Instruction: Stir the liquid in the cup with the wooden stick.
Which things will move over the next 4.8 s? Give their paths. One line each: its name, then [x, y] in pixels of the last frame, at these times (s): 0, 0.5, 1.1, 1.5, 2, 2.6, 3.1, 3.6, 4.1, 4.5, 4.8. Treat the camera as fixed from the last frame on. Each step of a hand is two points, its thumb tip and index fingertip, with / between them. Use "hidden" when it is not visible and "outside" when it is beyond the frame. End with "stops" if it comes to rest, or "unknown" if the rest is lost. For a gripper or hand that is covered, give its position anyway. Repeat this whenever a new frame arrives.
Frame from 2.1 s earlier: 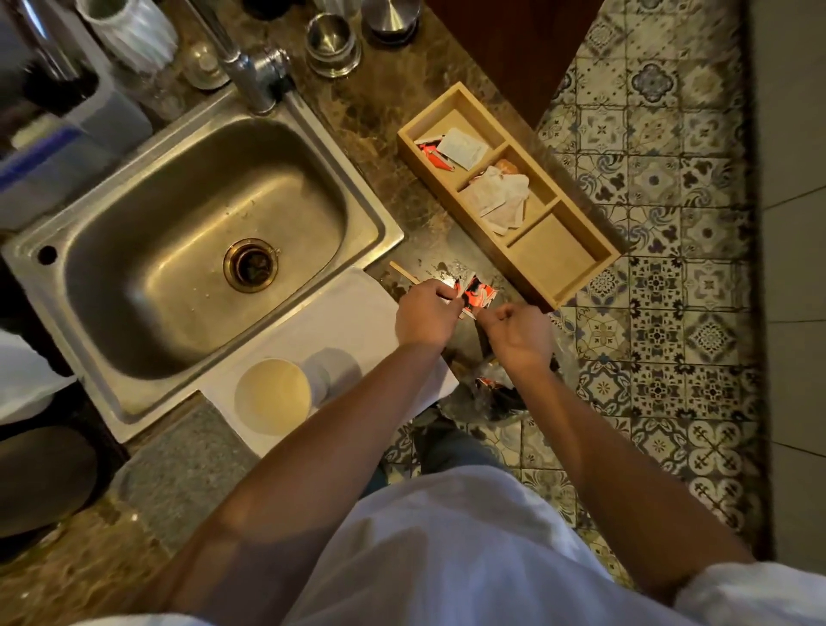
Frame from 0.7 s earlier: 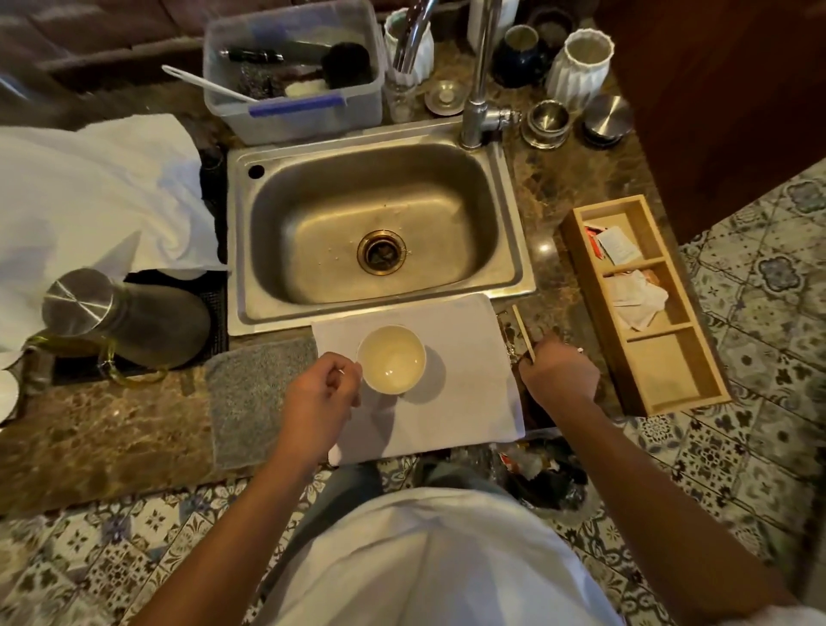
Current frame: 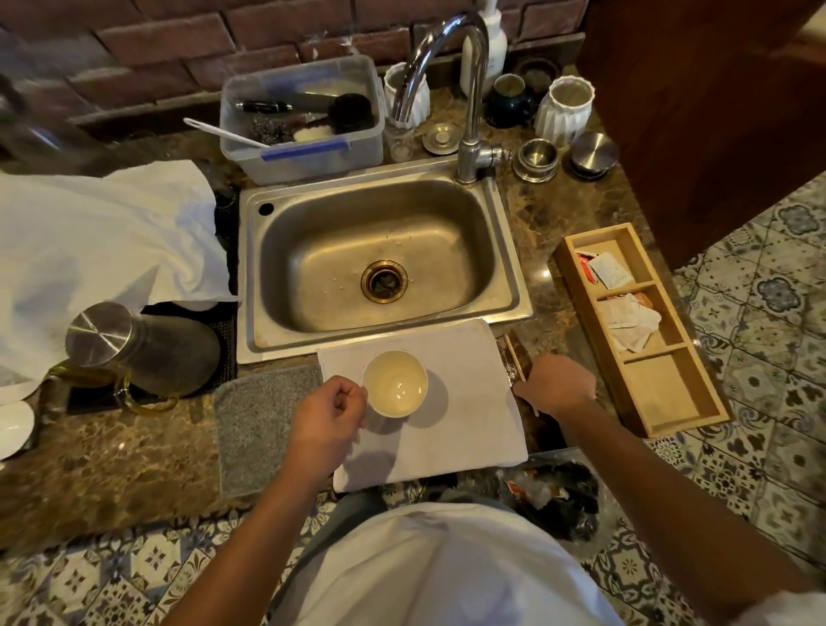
wooden stir stick: [516, 361] [512, 354] [430, 362] [422, 388] [428, 370] [446, 362] [434, 368] [421, 382] [397, 373] [405, 379] [402, 403]
right hand: [520, 381]/[535, 394] [497, 376]/[503, 373] [461, 382]/[447, 374] [444, 395]/[419, 388] [446, 367]/[434, 354] [467, 360]/[465, 358] [474, 373]/[466, 369] [435, 381]/[434, 376] [400, 358]/[407, 358] [411, 369]/[418, 367] [406, 405]/[413, 401]

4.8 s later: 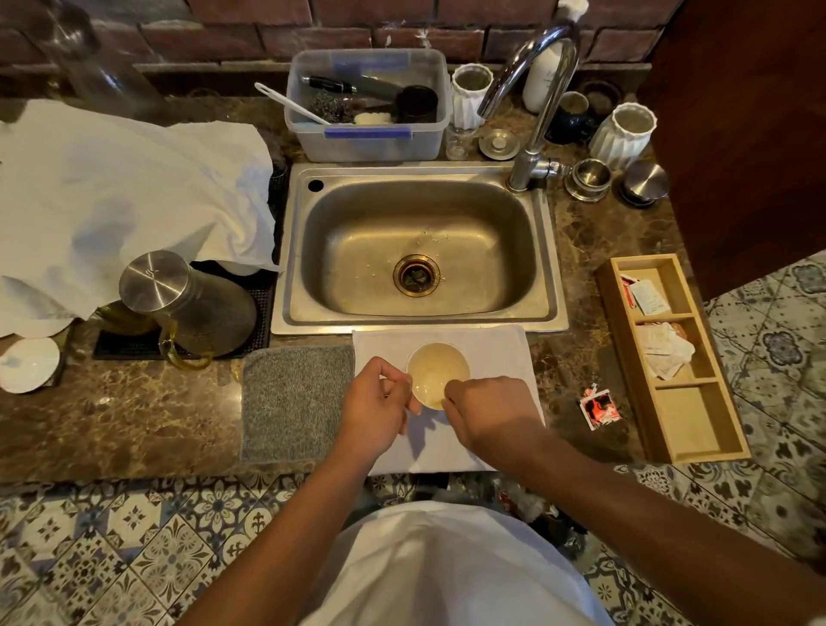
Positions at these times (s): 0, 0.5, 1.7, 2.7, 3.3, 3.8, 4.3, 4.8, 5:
wooden stir stick: [443, 395] [429, 372] [442, 381] [424, 372] [422, 385] [430, 373] [443, 366] stops
right hand: [449, 397]/[453, 394] [433, 353]/[439, 350] [444, 378]/[449, 370] [430, 368]/[431, 357] [422, 381]/[428, 374] [428, 369]/[437, 362] [444, 355]/[450, 341] [450, 361]/[455, 348] [445, 366]/[446, 348]

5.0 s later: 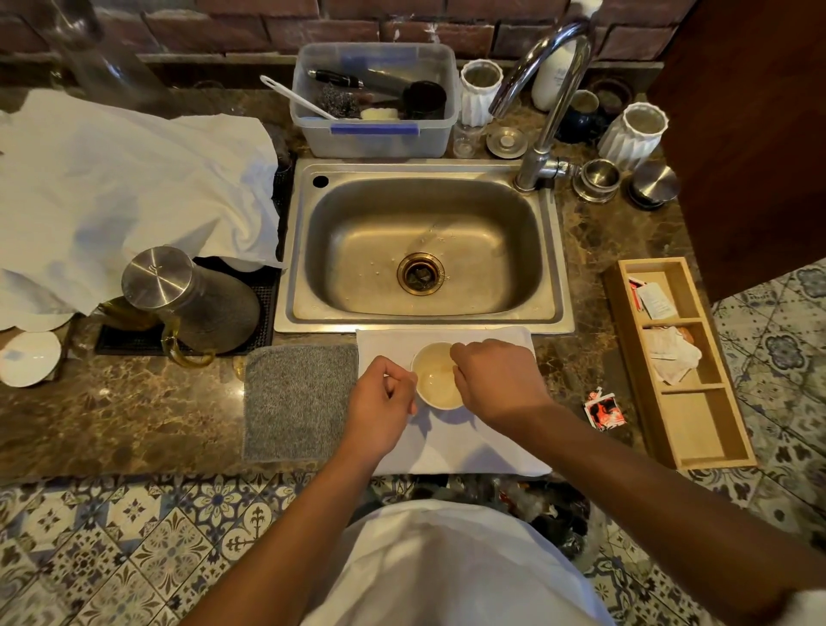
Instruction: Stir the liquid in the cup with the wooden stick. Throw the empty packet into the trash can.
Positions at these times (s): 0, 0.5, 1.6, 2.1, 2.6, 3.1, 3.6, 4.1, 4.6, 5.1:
wooden stir stick: [448, 370] [442, 372] [485, 396] [528, 356] [553, 388] [551, 385] [549, 386] [541, 372] stops
left hand: [407, 378]/[408, 385] [408, 377]/[408, 385] [406, 374]/[406, 382] [406, 375]/[404, 386] [407, 375]/[405, 386] [409, 376]/[405, 386] [407, 377]/[404, 389] [392, 390]/[401, 415] [452, 448]/[462, 468] [583, 397]/[590, 391]
right hand: [451, 368]/[452, 350] [444, 362]/[445, 352] [541, 402]/[541, 425] [577, 399]/[560, 400] [585, 429]/[570, 427] [571, 424]/[564, 436] [564, 427]/[560, 448] [585, 414]/[579, 423] [604, 447]/[603, 452] [609, 428]/[634, 428]

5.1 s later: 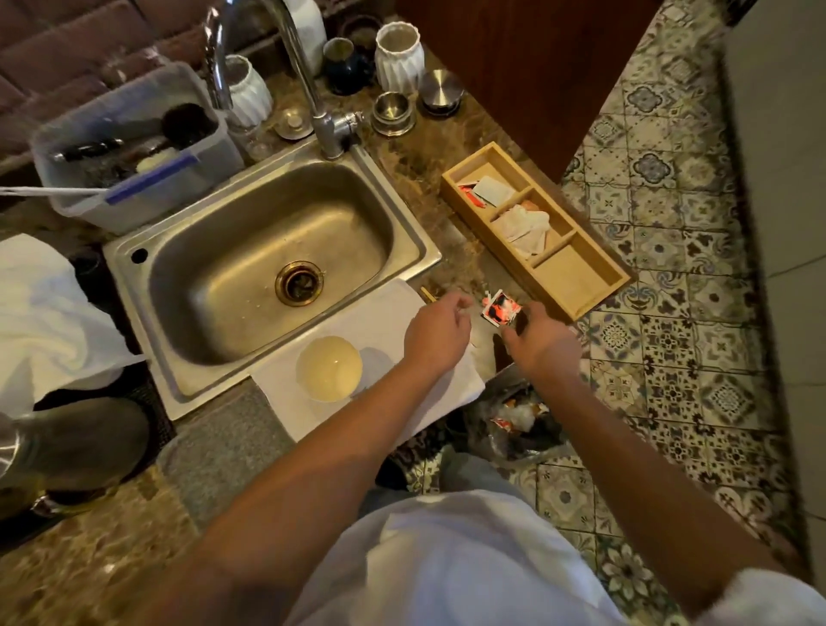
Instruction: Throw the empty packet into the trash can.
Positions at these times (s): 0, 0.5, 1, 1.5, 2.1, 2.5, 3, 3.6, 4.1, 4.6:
red and black empty packet: [502, 310] [503, 312] [500, 318] [520, 327] [568, 404] [608, 454] [666, 478] [608, 472] [556, 436] hidden
torn red and white packet strip: [488, 299] [492, 290] [490, 301] [498, 307] [525, 377] [564, 435] [602, 441] [559, 430] [523, 419] [526, 422]
left hand: [464, 310]/[470, 300] [489, 293]/[485, 278] [489, 288]/[486, 291] [490, 289]/[484, 298] [509, 360]/[507, 379] [550, 413]/[549, 429] [587, 428]/[585, 436] [552, 418]/[549, 427] [517, 411]/[513, 418] [535, 410]/[531, 414]
right hand: [504, 321]/[527, 308] [503, 308]/[526, 300] [502, 310]/[520, 312] [518, 327]/[524, 339] [565, 413]/[561, 426] [606, 477]/[602, 490] [674, 499]/[666, 506] [612, 479]/[604, 487] [554, 447]/[552, 453] [551, 422]/[546, 428]

